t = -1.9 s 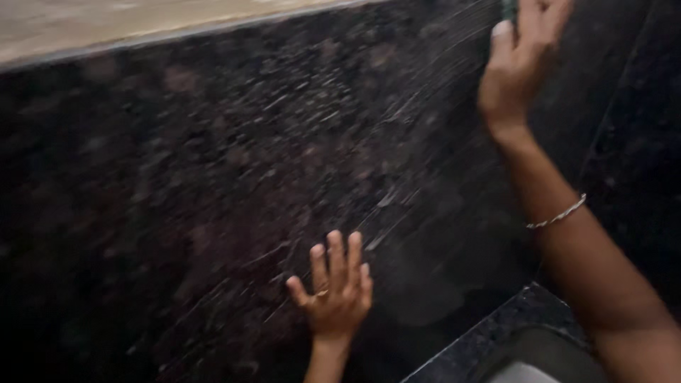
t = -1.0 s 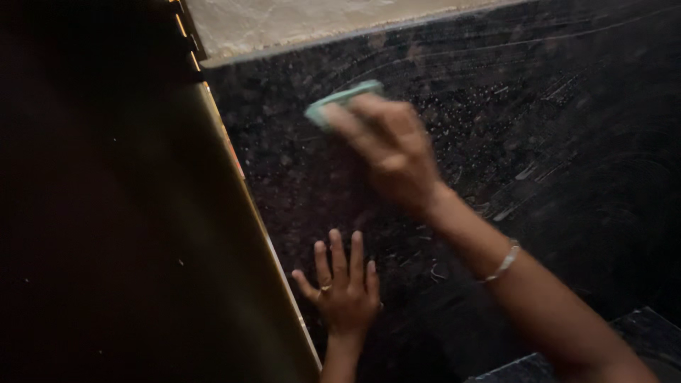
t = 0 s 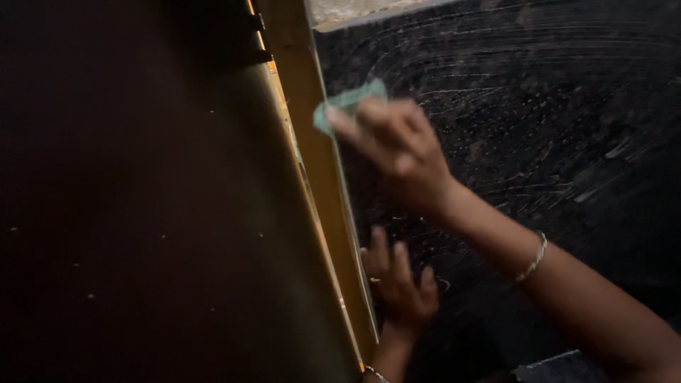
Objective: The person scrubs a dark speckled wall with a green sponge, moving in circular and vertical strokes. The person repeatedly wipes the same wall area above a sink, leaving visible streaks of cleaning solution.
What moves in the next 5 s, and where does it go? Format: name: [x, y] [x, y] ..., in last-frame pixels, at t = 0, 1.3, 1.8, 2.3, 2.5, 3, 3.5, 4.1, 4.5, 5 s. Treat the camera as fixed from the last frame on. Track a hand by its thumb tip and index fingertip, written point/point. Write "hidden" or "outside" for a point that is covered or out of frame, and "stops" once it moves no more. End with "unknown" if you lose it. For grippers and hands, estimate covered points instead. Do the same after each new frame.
green scrub sponge: [348, 106] [461, 151] [422, 263] outside [628, 140] [562, 222] [619, 121] outside [566, 34] outside
left hand: [423, 267]/[396, 240] [398, 293]/[372, 246] [415, 292]/[387, 251] [440, 276]/[425, 244] [444, 271]/[429, 240] [442, 262]/[432, 235] [462, 248]/[450, 218] [477, 237]/[462, 207] [500, 213]/[485, 179] [501, 209]/[486, 173]
right hand: [365, 135]/[337, 122] [470, 174]/[454, 164] [433, 268]/[421, 259] outside [624, 168]/[626, 160] [563, 241]/[556, 231] [608, 158]/[609, 139] outside [551, 100]/[558, 52] outside

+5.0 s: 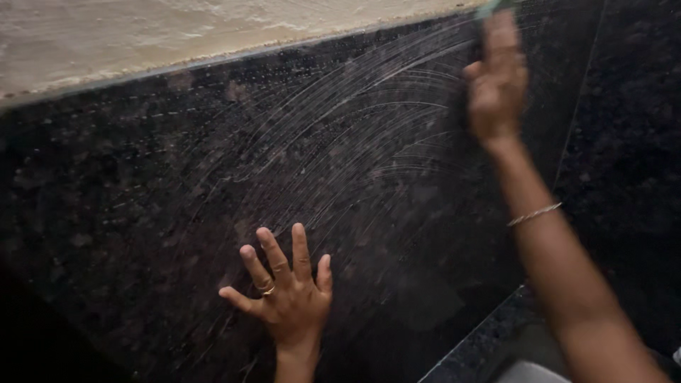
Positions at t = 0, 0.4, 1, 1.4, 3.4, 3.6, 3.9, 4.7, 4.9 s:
green scrub sponge: [494, 9] [483, 64] [542, 121] [352, 122] [596, 42] [570, 118] [548, 202] [515, 19] [331, 162]
right hand: [477, 65]/[494, 22] [460, 124]/[478, 88] [526, 128]/[536, 112] [354, 197]/[346, 149] [578, 69]/[589, 47] [554, 138]/[565, 121] [537, 201]/[547, 191] [482, 79]/[508, 40] [343, 227]/[325, 174]

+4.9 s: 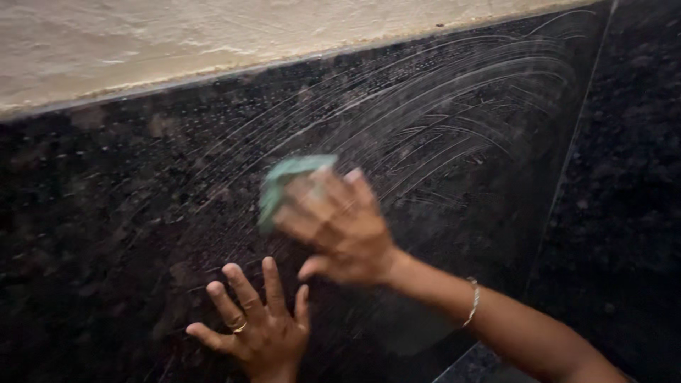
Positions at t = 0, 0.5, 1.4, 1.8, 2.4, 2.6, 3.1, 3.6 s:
green scrub sponge: [295, 188] [540, 20] [63, 146] [109, 332] [199, 208] [121, 353] [486, 133] [356, 243]
left hand: [302, 285]/[265, 260] [285, 313]/[245, 284] [270, 339]/[239, 311] outside/[213, 364] outside/[222, 371] outside/[243, 368] [279, 357]/[253, 329] [312, 314]/[284, 286]
right hand: [305, 261]/[287, 201] [513, 78]/[522, 43] [55, 288]/[47, 176] outside/[96, 352] [199, 307]/[192, 236] outside/[109, 377] [462, 186]/[481, 149] [356, 297]/[358, 249]

